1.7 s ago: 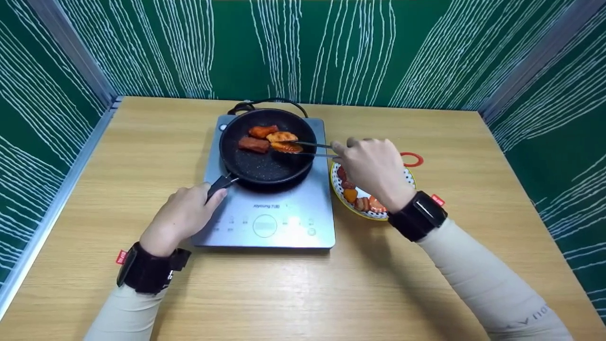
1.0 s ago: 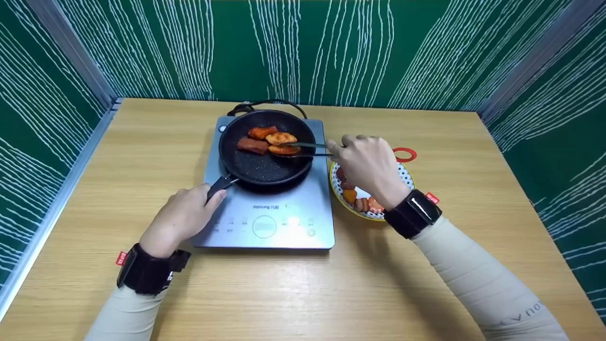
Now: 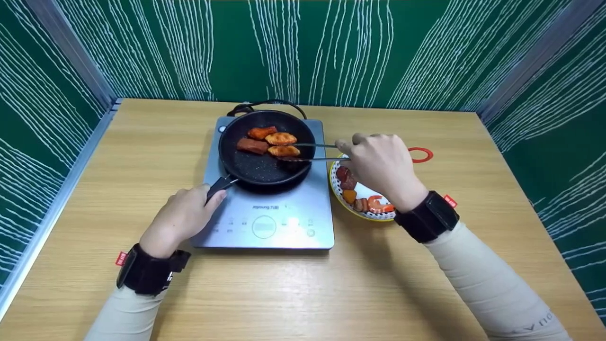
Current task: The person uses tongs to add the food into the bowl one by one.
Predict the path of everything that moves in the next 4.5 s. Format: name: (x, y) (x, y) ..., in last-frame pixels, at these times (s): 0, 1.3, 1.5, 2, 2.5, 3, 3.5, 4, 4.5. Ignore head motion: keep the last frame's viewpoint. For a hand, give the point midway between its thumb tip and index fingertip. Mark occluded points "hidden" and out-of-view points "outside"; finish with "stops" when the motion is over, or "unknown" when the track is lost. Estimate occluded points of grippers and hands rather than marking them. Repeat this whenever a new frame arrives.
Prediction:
metal tongs with red loop: (338, 152) (413, 174) (424, 179) (424, 173) (433, 176) (444, 178) (436, 178) stops
brown rectangular meat slab: (349, 180) (349, 180) (349, 180) (349, 180) (359, 178) (366, 179) (366, 177) (365, 179) (368, 174)
right hand: (352, 151) (420, 174) (430, 181) (428, 174) (438, 178) (450, 179) (442, 180) (437, 184) (441, 188)

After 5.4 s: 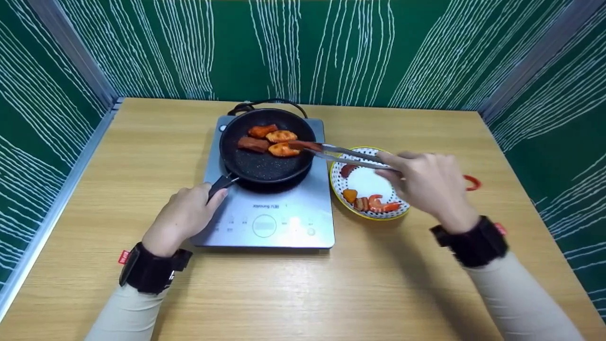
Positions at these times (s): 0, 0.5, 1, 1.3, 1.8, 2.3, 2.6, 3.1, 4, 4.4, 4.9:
metal tongs with red loop: (379, 163) (322, 162) (303, 164) (301, 165) (306, 166) (376, 164) (404, 174) (419, 178) stops
brown rectangular meat slab: (304, 146) (255, 148) (250, 153) stops
dark red sausage piece: (348, 170) (348, 170) (348, 170) (348, 170) (348, 170) (348, 170) (348, 170) (348, 170) (357, 166) stops
right hand: (389, 163) (336, 165) (316, 161) (314, 162) (317, 162) (383, 164) (411, 172) (426, 178) (426, 181) stops

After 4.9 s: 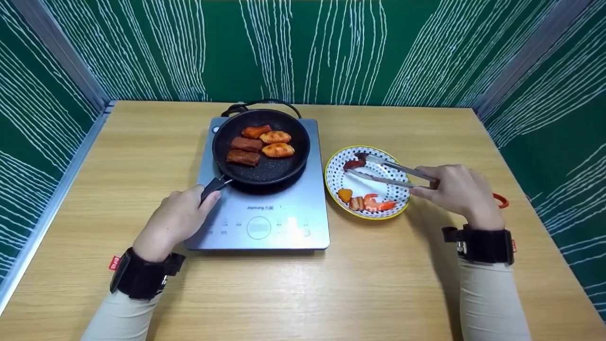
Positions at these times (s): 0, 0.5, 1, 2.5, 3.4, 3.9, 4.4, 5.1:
metal tongs with red loop: (415, 179) (420, 181) (418, 180) (416, 178) (403, 170) (346, 165) (317, 166) (303, 166)
dark red sausage piece: (354, 164) (356, 166) (355, 165) (351, 159) (326, 150) (267, 156) (248, 167) (239, 168)
right hand: (425, 180) (426, 182) (426, 182) (425, 180) (410, 171) (353, 166) (325, 165) (310, 164)

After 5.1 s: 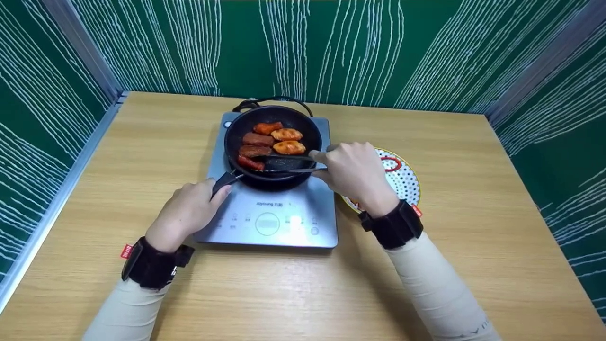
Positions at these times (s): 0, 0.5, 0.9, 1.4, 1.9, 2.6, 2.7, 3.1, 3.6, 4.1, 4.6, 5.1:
metal tongs with red loop: (314, 164) (333, 161) (396, 175) (427, 202) (425, 194) (427, 193) (427, 193) (428, 193) (425, 181) (376, 159) (341, 158) (334, 160)
yellow-orange food chunk: (354, 195) (354, 195) (354, 195) (354, 195) (357, 185) (360, 179) (360, 179) (361, 178) (351, 162) (298, 149) (276, 159) (272, 163)
right hand: (322, 163) (343, 161) (404, 175) (431, 202) (431, 197) (433, 195) (433, 195) (435, 196) (431, 181) (382, 160) (349, 160) (343, 163)

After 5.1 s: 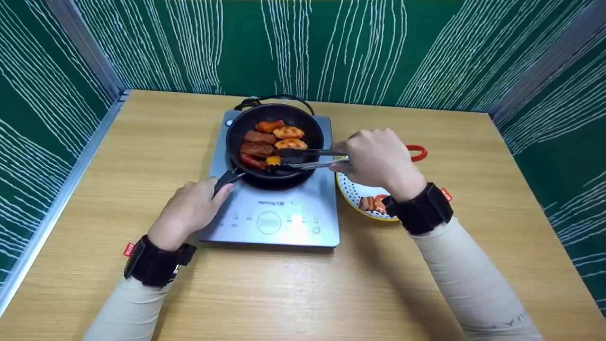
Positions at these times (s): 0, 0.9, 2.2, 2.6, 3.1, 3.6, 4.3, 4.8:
metal tongs with red loop: (336, 158) (387, 159) (471, 205) (473, 205) (471, 200) (471, 201) (457, 182) (403, 145)
orange and white shrimp: (381, 203) (381, 203) (381, 203) (389, 203) (389, 193) (388, 189) (365, 168) (314, 146)
right hand: (345, 162) (389, 159) (473, 207) (477, 209) (476, 203) (477, 203) (458, 184) (410, 149)

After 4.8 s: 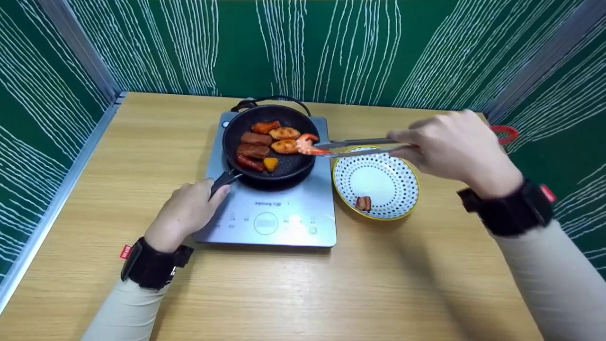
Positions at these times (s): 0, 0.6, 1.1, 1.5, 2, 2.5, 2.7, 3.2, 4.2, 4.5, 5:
metal tongs with red loop: (398, 145) (347, 133) (335, 134) (339, 134) (332, 139) (354, 135) (392, 142) (442, 191) (440, 203) stops
orange and white shrimp: (310, 146) (289, 154) (284, 159) (281, 159) (285, 164) stops
right hand: (405, 149) (362, 136) (359, 134) (361, 135) (345, 139) (362, 139) (396, 144) (444, 190) (446, 204) stops

